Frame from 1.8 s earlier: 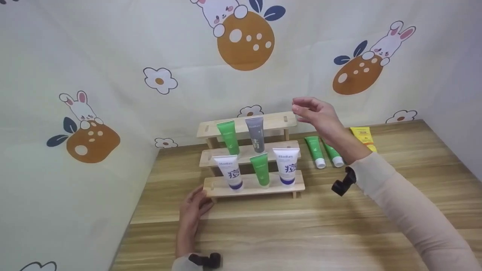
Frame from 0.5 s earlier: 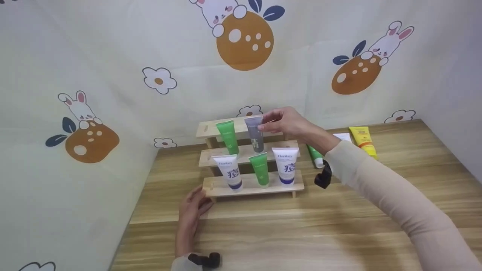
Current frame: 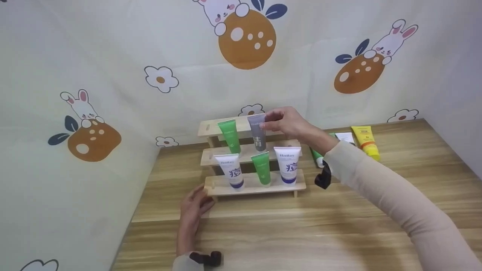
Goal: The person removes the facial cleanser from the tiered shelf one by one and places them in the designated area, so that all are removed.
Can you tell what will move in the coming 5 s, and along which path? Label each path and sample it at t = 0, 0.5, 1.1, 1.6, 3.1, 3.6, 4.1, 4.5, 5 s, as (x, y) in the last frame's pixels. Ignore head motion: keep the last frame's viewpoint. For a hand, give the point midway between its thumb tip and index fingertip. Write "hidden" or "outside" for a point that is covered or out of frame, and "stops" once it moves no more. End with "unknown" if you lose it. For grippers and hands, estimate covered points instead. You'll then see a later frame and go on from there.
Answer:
gray cleanser tube: (258, 132) (274, 123) (312, 109) (356, 99) hidden hidden (385, 142) stops
right hand: (257, 126) (274, 113) (314, 96) (357, 85) unknown

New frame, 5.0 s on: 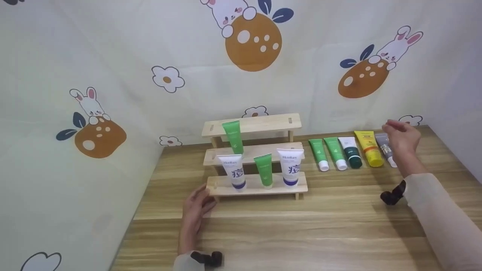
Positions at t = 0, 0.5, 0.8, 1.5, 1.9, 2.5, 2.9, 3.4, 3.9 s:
right hand: (382, 124) (356, 113) (335, 111) (283, 106) (257, 111) (237, 123) (232, 125) stops

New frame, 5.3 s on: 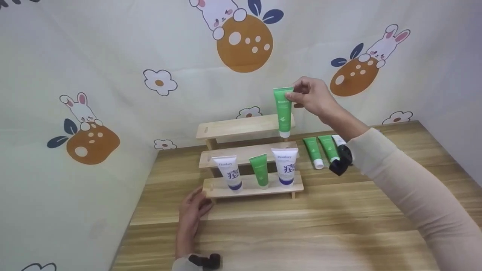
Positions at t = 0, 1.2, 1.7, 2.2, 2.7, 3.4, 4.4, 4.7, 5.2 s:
green cleanser tube with white cap: (284, 112) (325, 156) (327, 170) (324, 178) (325, 183) (326, 189) (328, 192) stops
right hand: (284, 97) (325, 136) (326, 151) (322, 160) (320, 166) (322, 171) (320, 156) (310, 158) (298, 163)

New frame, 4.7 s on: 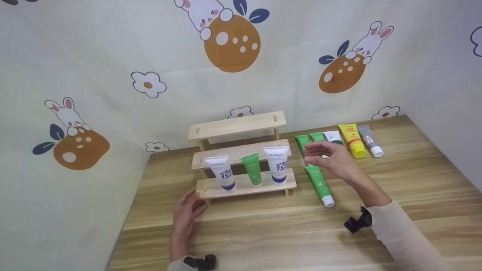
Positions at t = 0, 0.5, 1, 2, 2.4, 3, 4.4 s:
white and blue cleanser tube: (277, 165) (277, 165) (277, 165) (286, 161) (304, 158) (334, 160) (336, 184)
right hand: (301, 155) (290, 160) (280, 166) (287, 160) (306, 156) (334, 157) (334, 179)

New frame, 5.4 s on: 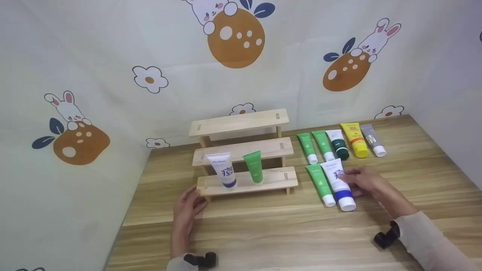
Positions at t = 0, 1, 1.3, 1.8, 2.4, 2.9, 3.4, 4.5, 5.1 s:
green cleanser tube with white cap: (255, 167) (255, 167) (255, 167) (255, 167) (255, 167) (255, 167) (254, 167) (273, 169) (295, 177)
right hand: (338, 177) (332, 163) (322, 155) (298, 154) (274, 156) (261, 161) (256, 163) (270, 164) (293, 167)

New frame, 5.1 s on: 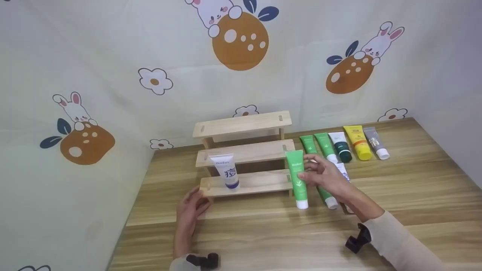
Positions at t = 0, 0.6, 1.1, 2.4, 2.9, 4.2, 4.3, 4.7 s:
green cleanser tube with white cap: (297, 178) (328, 168) (341, 169) (358, 181) stops
right hand: (296, 169) (325, 158) (340, 157) (354, 168) (355, 169) (358, 167) (358, 164) (346, 157)

